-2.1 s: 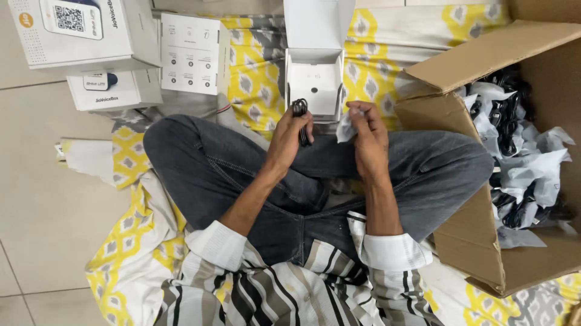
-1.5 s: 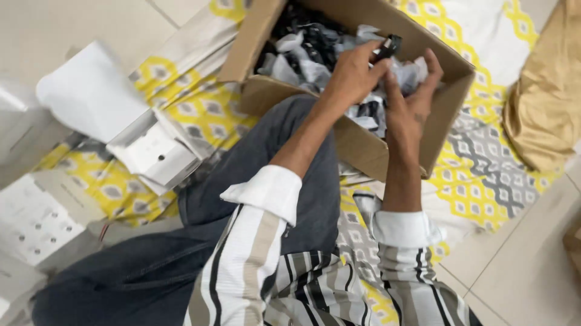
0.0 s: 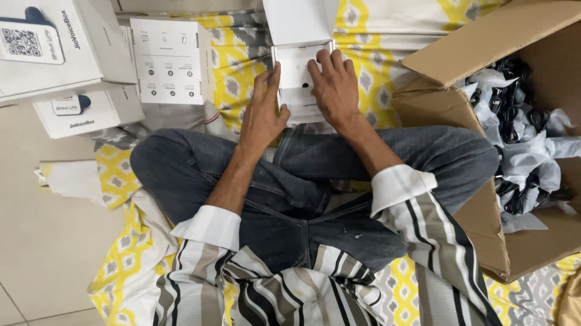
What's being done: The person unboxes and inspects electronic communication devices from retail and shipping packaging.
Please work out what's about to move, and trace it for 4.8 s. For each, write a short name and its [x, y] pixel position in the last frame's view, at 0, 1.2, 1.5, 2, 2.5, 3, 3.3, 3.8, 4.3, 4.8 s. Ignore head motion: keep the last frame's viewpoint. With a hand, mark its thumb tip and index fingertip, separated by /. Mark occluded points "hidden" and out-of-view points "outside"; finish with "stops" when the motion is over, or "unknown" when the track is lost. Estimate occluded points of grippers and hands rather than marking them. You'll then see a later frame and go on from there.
white JioVoiceBox box: [302, 77] [322, 88] [321, 93] [306, 100] [204, 173] [93, 252] hidden hidden hidden hidden
white JioVoiceBox box: hidden hidden hidden hidden hidden hidden hidden outside outside [295, 123]
left hand: [285, 105]/[276, 61] [293, 89]/[286, 62] [296, 90]/[288, 58] [272, 81]/[276, 79] [154, 218]/[125, 168] [101, 280]/[122, 259] [37, 308]/[50, 291] [104, 182]/[83, 156] outside [221, 99]/[239, 87]
right hand: [316, 76]/[315, 61] [348, 101]/[350, 60] [345, 105]/[353, 61] [335, 86]/[358, 71] [228, 193]/[240, 127] [79, 250]/[98, 218] [74, 264]/[76, 248] [158, 188]/[139, 165] outside [327, 118]/[330, 100]

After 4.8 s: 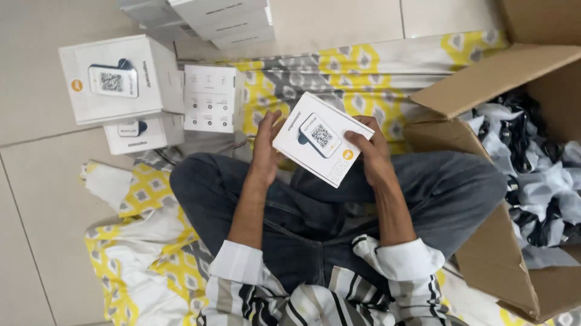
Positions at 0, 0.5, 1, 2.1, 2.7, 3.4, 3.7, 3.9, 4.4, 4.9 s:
white JioVoiceBox box: [322, 139] [326, 132] [319, 142] [343, 132] [335, 132] [338, 127] stops
white cardboard insert: hidden hidden hidden [339, 134] [327, 137] [366, 95] [381, 107] stops
coiled black cable: hidden hidden hidden hidden hidden [337, 137] [325, 134] [318, 132] [319, 149] [433, 156]
translucent plastic sleeve: hidden hidden hidden hidden hidden hidden [325, 145] [299, 166] [290, 144] [452, 176]
left hand: [266, 118]/[279, 113] [298, 140]/[299, 142] [308, 172]/[305, 168] [331, 175]/[331, 146] [325, 181]/[326, 164] [337, 141]/[327, 125] [328, 155]/[319, 134] [306, 171]/[300, 152] [296, 161]/[286, 149] [448, 197]/[444, 164]
right hand: [349, 135]/[352, 124] [341, 128]/[352, 111] [339, 125]/[352, 92] [375, 78]/[386, 52] [339, 155]/[332, 120] [363, 123]/[392, 97] [334, 144]/[333, 135] [327, 140]/[327, 134] [325, 158]/[324, 137] [423, 191]/[443, 165]

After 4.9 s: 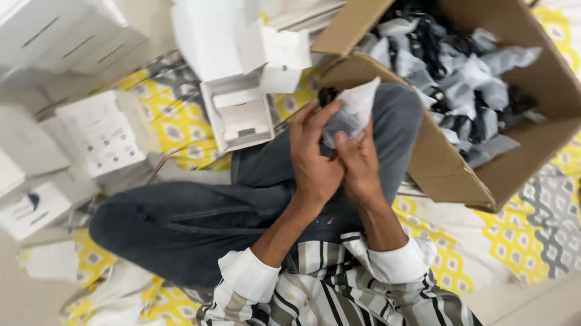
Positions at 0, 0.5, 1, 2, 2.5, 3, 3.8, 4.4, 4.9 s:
white JioVoiceBox box: [236, 104] [236, 104] [236, 104] [236, 104] [240, 99] [249, 100] [248, 100] [252, 101] [247, 102]
white cardboard insert: [280, 58] [280, 58] [280, 58] [248, 102] [246, 112] [253, 112] [254, 115] [255, 115] [249, 111]
coiled black cable: [329, 97] [506, 104] hidden hidden hidden hidden hidden hidden hidden
translucent plastic sleeve: [352, 110] [558, 81] hidden hidden hidden hidden hidden hidden hidden
left hand: [357, 135]/[335, 104] [505, 107]/[557, 66] [256, 125]/[251, 115] [244, 132]/[209, 106] [237, 135]/[223, 117] [244, 142]/[223, 110] [235, 129]/[223, 110] [239, 128]/[224, 108] [234, 125]/[219, 107]
right hand: [333, 139]/[344, 100] [538, 82]/[545, 67] [312, 102]/[320, 60] [282, 127]/[245, 74] [280, 133]/[243, 89] [284, 132]/[244, 93] [279, 133]/[256, 81] [286, 129]/[257, 90] [275, 128]/[259, 85]

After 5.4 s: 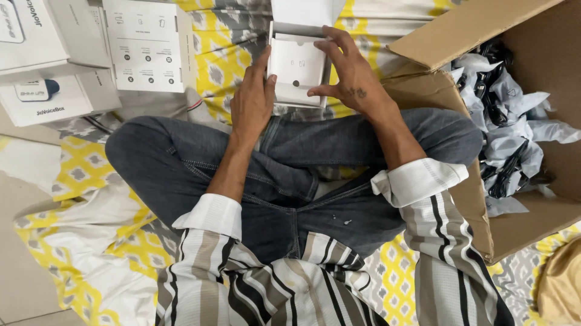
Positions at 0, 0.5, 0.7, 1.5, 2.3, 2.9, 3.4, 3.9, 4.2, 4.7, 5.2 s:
white JioVoiceBox box: [299, 62] [309, 61] [312, 68] [309, 50] [306, 68] [307, 65] [308, 62] [317, 76] [319, 78] [317, 83] [315, 83]
white cardboard insert: [297, 65] [306, 70] [307, 70] [292, 64] [303, 73] [302, 60] [309, 58] hidden hidden hidden hidden
left hand: [273, 77]/[266, 49] [281, 75]/[279, 46] [281, 82]/[280, 53] [288, 85]/[282, 51] [278, 88]/[281, 51] [282, 96]/[278, 49] outside [301, 78]/[277, 34] [290, 94]/[287, 51] [291, 88]/[281, 62] [287, 89]/[278, 66]
right hand: [312, 94]/[318, 47] [322, 96]/[324, 45] [329, 100]/[327, 53] [301, 68]/[302, 58] [324, 100]/[327, 60] [317, 80]/[323, 53] outside [334, 85]/[343, 42] [339, 79]/[347, 43] [335, 90]/[347, 48] [338, 85]/[347, 48]

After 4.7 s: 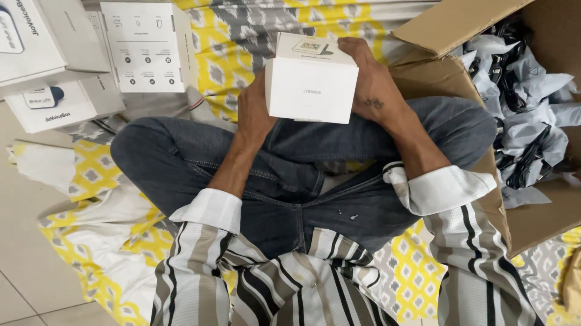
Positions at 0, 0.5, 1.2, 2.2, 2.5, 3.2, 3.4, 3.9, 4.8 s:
white JioVoiceBox box: [312, 80] [312, 80] [306, 83] [255, 89] [69, 211] hidden hidden hidden hidden
white JioVoiceBox box: hidden hidden hidden hidden hidden outside outside outside [275, 62]
left hand: [286, 86]/[276, 60] [283, 87]/[273, 64] [237, 71]/[237, 57] [225, 122]/[199, 74] [57, 246]/[38, 205] outside/[2, 310] [21, 287]/[19, 278] outside [202, 72]/[223, 71]
right hand: [332, 87]/[342, 42] [336, 81]/[343, 41] [355, 71]/[351, 40] [284, 112]/[293, 58] [98, 209]/[83, 136] outside [44, 247]/[16, 218] [92, 12]/outside [274, 38]/[296, 30]

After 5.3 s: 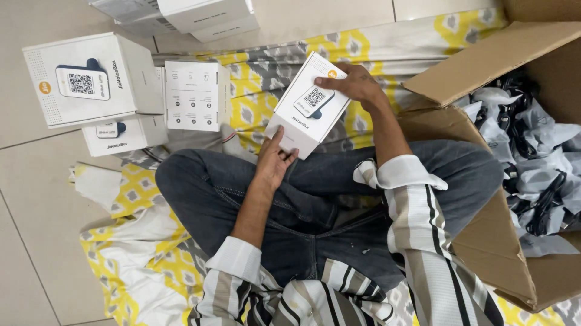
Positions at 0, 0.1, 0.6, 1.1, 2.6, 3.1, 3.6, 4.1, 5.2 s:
white cardboard insert: hidden hidden hidden [314, 108] [361, 95] [368, 111] [368, 111] [368, 111] [372, 106]
coiled black cable: hidden hidden hidden hidden [322, 106] [292, 117] [477, 143] hidden hidden
translucent plastic sleeve: hidden hidden hidden hidden [316, 104] [256, 163] [481, 112] hidden hidden
left hand: [279, 129]/[283, 131] [284, 145]/[283, 141] [305, 134]/[311, 123] [302, 80]/[315, 41] [318, 113]/[308, 92] [258, 164]/[258, 147] [450, 134]/[460, 94] [534, 154]/[566, 124] [312, 119]/[305, 107]
right hand: [317, 85]/[336, 72] [315, 89]/[331, 70] [323, 59]/[312, 65] [349, 87]/[354, 86] [381, 103]/[382, 84] [300, 124]/[302, 119] [488, 146]/[484, 136] outside [376, 112]/[382, 82]

